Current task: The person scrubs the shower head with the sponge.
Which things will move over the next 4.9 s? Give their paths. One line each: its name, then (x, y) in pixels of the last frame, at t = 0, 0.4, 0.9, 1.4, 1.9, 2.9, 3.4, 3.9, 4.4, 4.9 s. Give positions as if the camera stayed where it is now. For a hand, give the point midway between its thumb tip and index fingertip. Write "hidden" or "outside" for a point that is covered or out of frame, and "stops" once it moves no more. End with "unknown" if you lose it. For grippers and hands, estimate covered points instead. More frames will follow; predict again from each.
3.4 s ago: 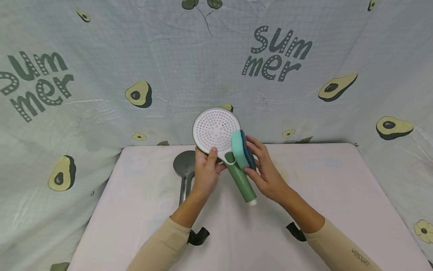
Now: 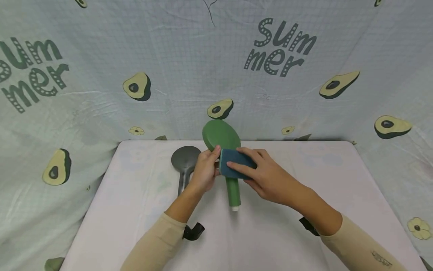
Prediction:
green shower head: (227, 152) (222, 152) (221, 149) (221, 147) (221, 146) (221, 151) (221, 153) (217, 150) stops
teal and blue sponge: (237, 163) (234, 193) (231, 178) (238, 173) (239, 152) (240, 169) (240, 193) (241, 191) stops
left hand: (221, 147) (219, 146) (217, 146) (213, 141) (212, 140) (209, 143) (208, 142) stops
right hand: (233, 174) (236, 198) (232, 186) (235, 179) (238, 158) (236, 176) (235, 198) (239, 198) stops

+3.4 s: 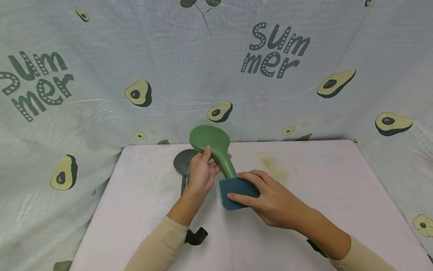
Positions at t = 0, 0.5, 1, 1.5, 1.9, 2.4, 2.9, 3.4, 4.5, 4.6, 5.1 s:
green shower head: (219, 154) (215, 151) (215, 151) (217, 150) (217, 151) (222, 154) (232, 167) (241, 174) stops
teal and blue sponge: (239, 193) (240, 191) (243, 189) (242, 190) (241, 198) (246, 191) (268, 173) (281, 169) (271, 173) (271, 174) (264, 178)
left hand: (208, 144) (204, 141) (204, 141) (206, 141) (206, 142) (214, 149) (221, 159) (232, 166) (230, 165) (227, 164) (210, 165)
right hand: (235, 198) (238, 198) (240, 197) (240, 197) (239, 203) (245, 198) (264, 182) (278, 175) (270, 178) (269, 178) (263, 177)

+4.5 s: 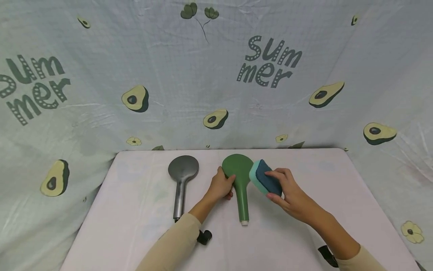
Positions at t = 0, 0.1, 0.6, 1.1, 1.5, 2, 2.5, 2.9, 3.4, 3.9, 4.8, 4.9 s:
dark grey shower head: (181, 181) (181, 181) (181, 181) (181, 181) (182, 182) (181, 182) (180, 183) (179, 181) (185, 179) (200, 167) (232, 147) (235, 141)
teal and blue sponge: (266, 179) (266, 179) (259, 184) (256, 185) (255, 188) (254, 190) (255, 192) (256, 190) (258, 187) (256, 179) (239, 162) (239, 160)
left hand: (225, 171) (222, 170) (205, 171) (177, 183) (177, 185) (179, 189) (178, 187) (177, 183) (183, 179) (200, 172) (232, 167) (233, 169)
right hand: (264, 184) (263, 183) (258, 183) (255, 185) (253, 187) (252, 189) (252, 191) (253, 190) (254, 187) (252, 180) (236, 170) (236, 167)

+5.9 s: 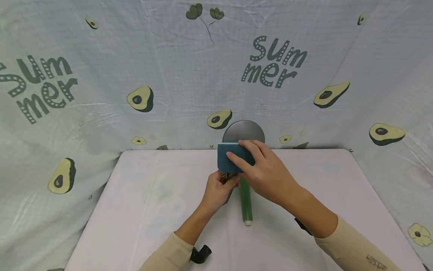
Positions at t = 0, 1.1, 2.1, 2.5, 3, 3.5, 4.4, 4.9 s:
dark grey shower head: (242, 137) (236, 159) (229, 155) (231, 159) (225, 149) (230, 158) (236, 159) (242, 145)
teal and blue sponge: (236, 157) (243, 140) (251, 139) (256, 129) (240, 157) (254, 133) (255, 133) (237, 163)
left hand: (237, 173) (236, 165) (230, 165) (231, 167) (229, 167) (230, 164) (236, 168) (240, 174)
right hand: (232, 163) (239, 146) (246, 146) (250, 136) (236, 162) (246, 141) (251, 140) (232, 171)

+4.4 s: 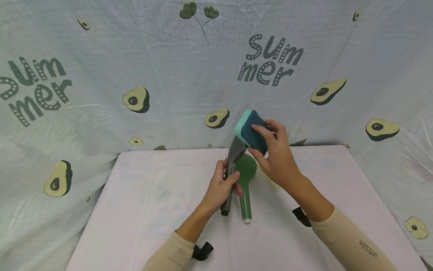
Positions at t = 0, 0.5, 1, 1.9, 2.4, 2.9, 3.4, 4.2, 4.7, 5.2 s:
dark grey shower head: (233, 159) (239, 145) (238, 163) (233, 164) (233, 168) (233, 164) (232, 163) (229, 157) (223, 147) (227, 158)
teal and blue sponge: (252, 132) (234, 163) (248, 132) (233, 139) (231, 151) (235, 137) (238, 145) (250, 120) (234, 159) (248, 141)
left hand: (234, 167) (238, 173) (240, 174) (236, 173) (235, 173) (235, 174) (233, 169) (231, 168) (226, 163) (229, 168)
right hand: (249, 139) (229, 170) (242, 141) (227, 148) (225, 161) (229, 146) (231, 155) (241, 130) (229, 166) (242, 150)

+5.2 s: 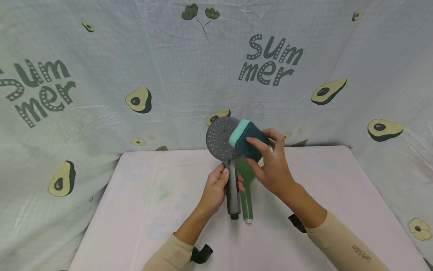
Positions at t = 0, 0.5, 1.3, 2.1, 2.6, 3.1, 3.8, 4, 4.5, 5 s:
teal and blue sponge: (249, 140) (249, 140) (257, 137) (263, 138) (248, 141) (255, 135) (252, 131) (240, 150) (251, 133) (266, 138)
left hand: (231, 167) (231, 166) (223, 164) (222, 166) (225, 166) (228, 167) (229, 165) (230, 165) (228, 164) (223, 166)
right hand: (243, 150) (247, 150) (259, 137) (263, 140) (242, 151) (248, 147) (246, 142) (237, 158) (247, 144) (258, 147)

